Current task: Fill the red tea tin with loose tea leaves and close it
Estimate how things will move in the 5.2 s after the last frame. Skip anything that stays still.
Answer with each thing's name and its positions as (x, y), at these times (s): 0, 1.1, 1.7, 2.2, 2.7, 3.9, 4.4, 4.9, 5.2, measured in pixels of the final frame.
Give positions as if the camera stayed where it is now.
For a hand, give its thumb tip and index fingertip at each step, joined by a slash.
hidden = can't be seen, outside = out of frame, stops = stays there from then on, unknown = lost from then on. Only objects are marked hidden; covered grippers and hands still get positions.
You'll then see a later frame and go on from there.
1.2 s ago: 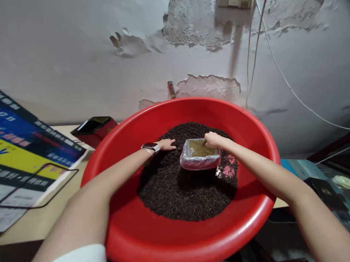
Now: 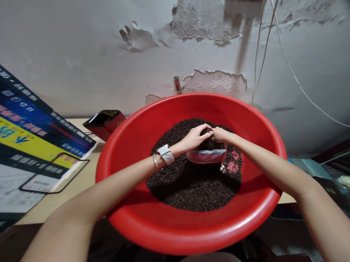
left hand: (213, 132)/(214, 131) (186, 160)/(187, 150) (205, 131)/(205, 125) (206, 141)/(209, 137) (205, 147)/(208, 145) (205, 146)/(205, 149) stops
right hand: (211, 139)/(209, 135) (210, 141)/(213, 138) (211, 139)/(213, 138) (193, 158)/(195, 156) unknown

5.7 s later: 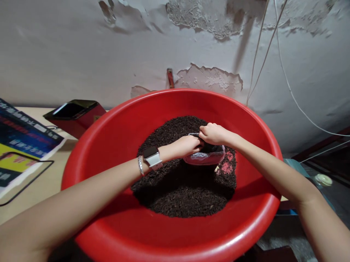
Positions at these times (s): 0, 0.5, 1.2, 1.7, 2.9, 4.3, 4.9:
red tea tin with plastic liner: (206, 155) (206, 155) (205, 147) (204, 152) (203, 158) (204, 153) (203, 154)
left hand: (199, 148)/(201, 150) (200, 148)/(199, 151) (195, 139)/(190, 139) (194, 141)/(199, 140) (189, 138)/(189, 144) (193, 137)/(195, 142) (193, 137)/(196, 141)
right hand: (200, 133)/(203, 135) (202, 136)/(202, 135) (185, 185)/(185, 175) (203, 217)/(181, 192) (192, 145)/(192, 137) (202, 217)/(172, 200) (200, 216)/(180, 190)

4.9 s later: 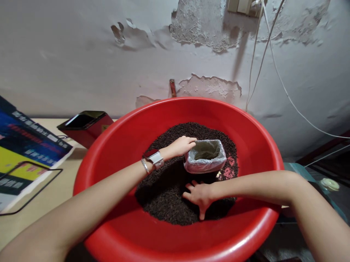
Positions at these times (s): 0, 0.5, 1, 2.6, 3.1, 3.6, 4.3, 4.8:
red tea tin with plastic liner: (205, 159) (205, 159) (205, 159) (205, 160) (205, 159) (205, 160) (205, 159) (207, 152)
right hand: (203, 223)/(183, 196) (198, 207)/(188, 190) (191, 214)/(182, 199) (205, 214)/(198, 202) (219, 211)/(195, 187) unknown

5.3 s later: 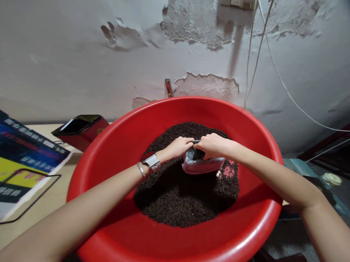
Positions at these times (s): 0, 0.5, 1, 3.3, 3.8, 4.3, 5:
right hand: (204, 157)/(199, 150) (187, 162)/(187, 161) (212, 219)/(186, 201) (209, 213)/(194, 203) unknown

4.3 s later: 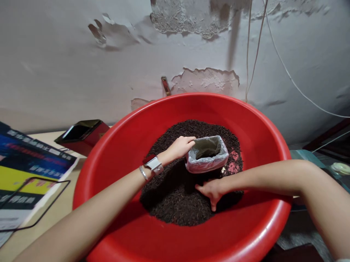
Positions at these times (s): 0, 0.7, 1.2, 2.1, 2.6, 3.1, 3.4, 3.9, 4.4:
red tea tin with plastic liner: (207, 158) (206, 157) (206, 163) (206, 161) (209, 150) (207, 158) (207, 157) (207, 157) hidden
right hand: (215, 214)/(194, 186) (192, 208)/(192, 196) (189, 153)/(189, 144) (199, 145)/(198, 142) (187, 182)/(183, 178) (209, 220)/(184, 199) (208, 218)/(189, 196) (194, 212)/(189, 197) (183, 155)/(185, 148)

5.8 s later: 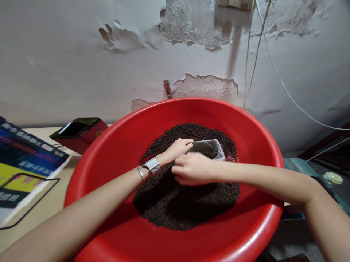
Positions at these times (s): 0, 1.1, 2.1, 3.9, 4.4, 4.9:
right hand: (178, 177)/(178, 170) (198, 227)/(184, 207) (183, 241)/(178, 220) (205, 205)/(205, 196) (215, 220)/(205, 185) (201, 220)/(186, 202)

